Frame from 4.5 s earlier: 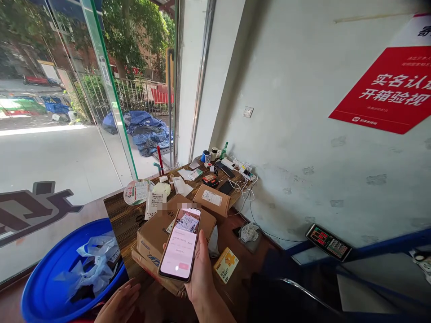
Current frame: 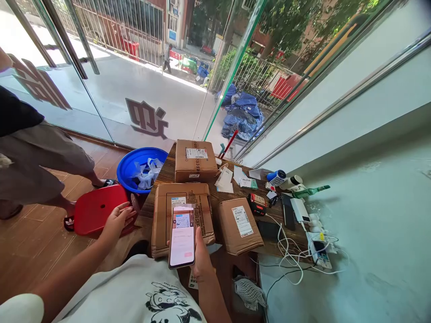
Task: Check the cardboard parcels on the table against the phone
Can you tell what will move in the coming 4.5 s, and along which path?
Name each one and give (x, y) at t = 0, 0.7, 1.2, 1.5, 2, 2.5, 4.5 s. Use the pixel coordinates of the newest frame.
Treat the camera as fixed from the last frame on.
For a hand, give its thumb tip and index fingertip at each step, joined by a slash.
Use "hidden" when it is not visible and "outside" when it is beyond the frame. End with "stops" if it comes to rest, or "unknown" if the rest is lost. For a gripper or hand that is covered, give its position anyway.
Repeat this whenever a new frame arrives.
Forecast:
smartphone: (182, 235) (179, 245) (179, 247) (178, 245) (180, 243) (182, 241) (182, 231)
left hand: (131, 208)/(130, 205) (160, 224)/(165, 220) (178, 233)/(179, 236) (185, 233)/(183, 222) (189, 227)/(186, 219) (188, 231)/(187, 217) (183, 205)/(184, 211)
right hand: (199, 226)/(179, 222) (187, 248)/(187, 229) (190, 245)/(186, 232) (197, 241)/(184, 227) (197, 240)/(187, 225) (199, 237)/(186, 225) unknown

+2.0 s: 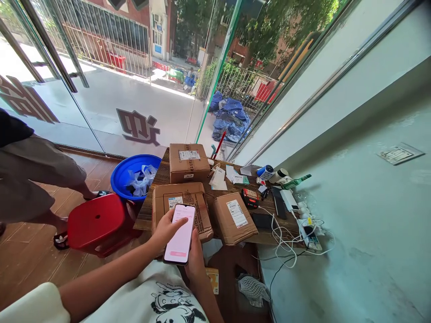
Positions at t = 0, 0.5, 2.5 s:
smartphone: (180, 234) (182, 231) (181, 223)
left hand: (188, 218)/(184, 213) (186, 221)/(185, 211) (180, 199)/(182, 206)

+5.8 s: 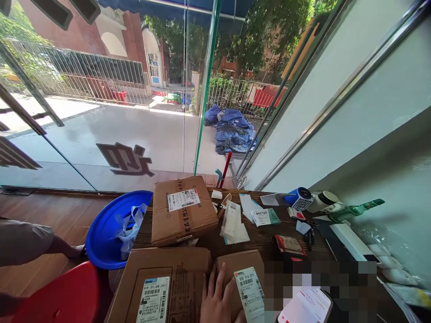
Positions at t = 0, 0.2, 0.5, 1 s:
left hand: (231, 310)/(234, 277) (236, 313)/(234, 279) outside/(155, 320) outside/(150, 320)

